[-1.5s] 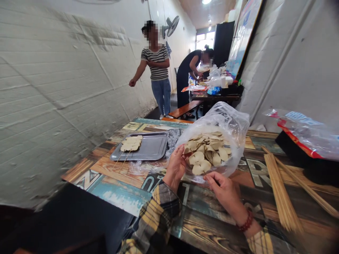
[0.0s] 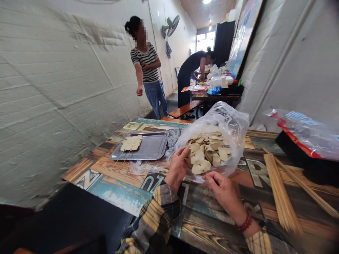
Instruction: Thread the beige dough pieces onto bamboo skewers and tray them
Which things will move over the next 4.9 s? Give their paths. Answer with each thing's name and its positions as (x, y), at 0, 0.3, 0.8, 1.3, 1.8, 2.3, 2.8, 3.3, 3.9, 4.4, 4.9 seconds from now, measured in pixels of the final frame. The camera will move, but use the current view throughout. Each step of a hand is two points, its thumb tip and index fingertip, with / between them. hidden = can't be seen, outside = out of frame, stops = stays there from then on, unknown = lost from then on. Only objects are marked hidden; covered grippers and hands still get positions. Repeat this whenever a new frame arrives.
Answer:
bamboo skewer with beige dough slices: (201, 169) (203, 167) (204, 167) (208, 164) (209, 165) (207, 164) (208, 165) (202, 168) (204, 169) (200, 170) (199, 171)
left hand: (191, 150)/(189, 149) (194, 153)/(193, 152) (188, 148)/(192, 151) (207, 160)/(207, 161) (210, 163)/(208, 167) (207, 160)/(206, 163) (207, 160)/(206, 162) (194, 152)/(195, 151) (198, 155)/(197, 157) (185, 148)/(185, 146) (188, 150)/(186, 148)

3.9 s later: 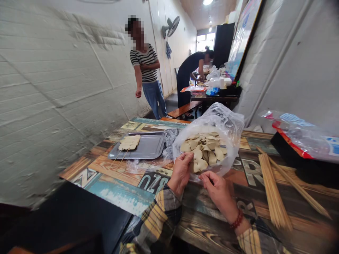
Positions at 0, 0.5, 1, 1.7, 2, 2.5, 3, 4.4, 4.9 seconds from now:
bamboo skewer with beige dough slices: (200, 168) (196, 170) (195, 170) (197, 170) (197, 171) (199, 170) (219, 156) stops
left hand: (194, 154)/(193, 156) (182, 147)/(181, 146) (184, 149)/(183, 148) (187, 151)/(185, 149) (188, 151)/(184, 148) (188, 150)/(182, 146) (189, 154)/(190, 153) (191, 155)/(186, 144) (186, 158)/(189, 146)
right hand: (202, 175)/(201, 182) (200, 177)/(198, 184) (200, 177)/(198, 184) (200, 177)/(198, 182) (200, 177)/(198, 183) (202, 177)/(199, 181) (227, 162)/(223, 163) (220, 164)/(217, 166) (221, 164)/(217, 166)

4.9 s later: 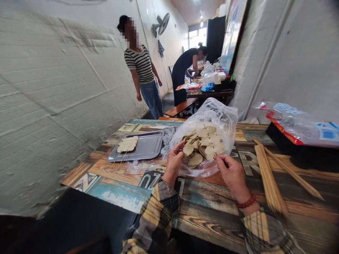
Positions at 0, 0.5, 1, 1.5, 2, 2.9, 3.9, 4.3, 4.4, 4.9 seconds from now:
bamboo skewer with beige dough slices: (214, 151) (212, 151) (204, 157) (215, 148) stops
beige dough slice: hidden hidden hidden hidden hidden hidden hidden (184, 151) (185, 151) (176, 145)
left hand: (184, 154)/(186, 143) (190, 154)/(187, 145) (182, 143)/(181, 143) (191, 156)/(193, 153) (189, 145)/(189, 143) (182, 140)/(181, 139) (184, 148)/(185, 147) (185, 154)/(188, 147) (185, 156)/(188, 148) (179, 146)/(177, 147)
right hand: (217, 157)/(214, 160) (215, 158)/(212, 162) (209, 164)/(206, 168) (220, 157)/(218, 159) stops

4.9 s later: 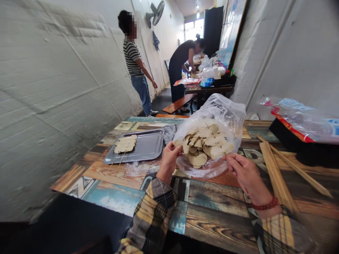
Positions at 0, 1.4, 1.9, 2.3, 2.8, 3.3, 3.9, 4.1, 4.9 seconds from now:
bamboo skewer with beige dough slices: (221, 150) (207, 158) (206, 156) (206, 156) (206, 158) (205, 161) (203, 163) (203, 163) (200, 167)
beige dough slice: (179, 145) (194, 150) (198, 154) (198, 155) (199, 157) (199, 160) (197, 163) (197, 162) (195, 169)
left hand: (183, 146)/(180, 146) (192, 147)/(198, 150) (204, 155)/(203, 160) (204, 155)/(202, 161) (207, 157)/(206, 164) (194, 148)/(197, 151) (196, 149)/(194, 152) (198, 151)/(197, 154) (181, 142)/(181, 142)
right hand: (226, 157)/(223, 160) (212, 166)/(208, 170) (208, 167)/(206, 172) (209, 168)/(206, 173) (209, 167)/(208, 174) (208, 168)/(207, 175) (206, 170)/(206, 177) (207, 169)/(206, 177) (205, 173)/(206, 181)

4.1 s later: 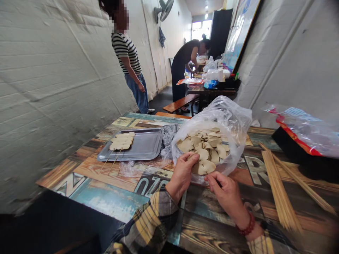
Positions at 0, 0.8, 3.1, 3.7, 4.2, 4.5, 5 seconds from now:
bamboo skewer with beige dough slices: (204, 169) (201, 173) (221, 157) (215, 163) (205, 174) (203, 175) (207, 179)
beige dough slice: (199, 168) (196, 174) (215, 160) (209, 166) (200, 177) (199, 178) (204, 183)
left hand: (201, 156)/(198, 158) (183, 145)/(182, 145) (184, 153)/(183, 141) (180, 146)/(176, 140) (176, 144)/(172, 142) (177, 146)/(173, 140) (179, 146)/(172, 138)
right hand: (208, 176)/(207, 184) (206, 180)/(206, 189) (225, 167)/(223, 173) (220, 171)/(216, 176) (210, 181)/(208, 188) (208, 182)/(206, 188) (213, 189)/(210, 194)

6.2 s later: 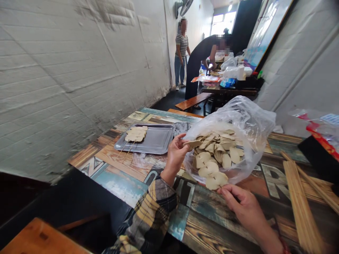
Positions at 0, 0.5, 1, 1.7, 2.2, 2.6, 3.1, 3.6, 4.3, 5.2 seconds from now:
left hand: (193, 145)/(186, 136) (193, 145)/(186, 135) (193, 145)/(186, 136) (190, 144)/(187, 138) (193, 144)/(190, 140) (194, 145)/(191, 140) (192, 146)/(193, 139) (191, 149)/(195, 138) (191, 142)/(194, 141) (195, 146)/(194, 148)

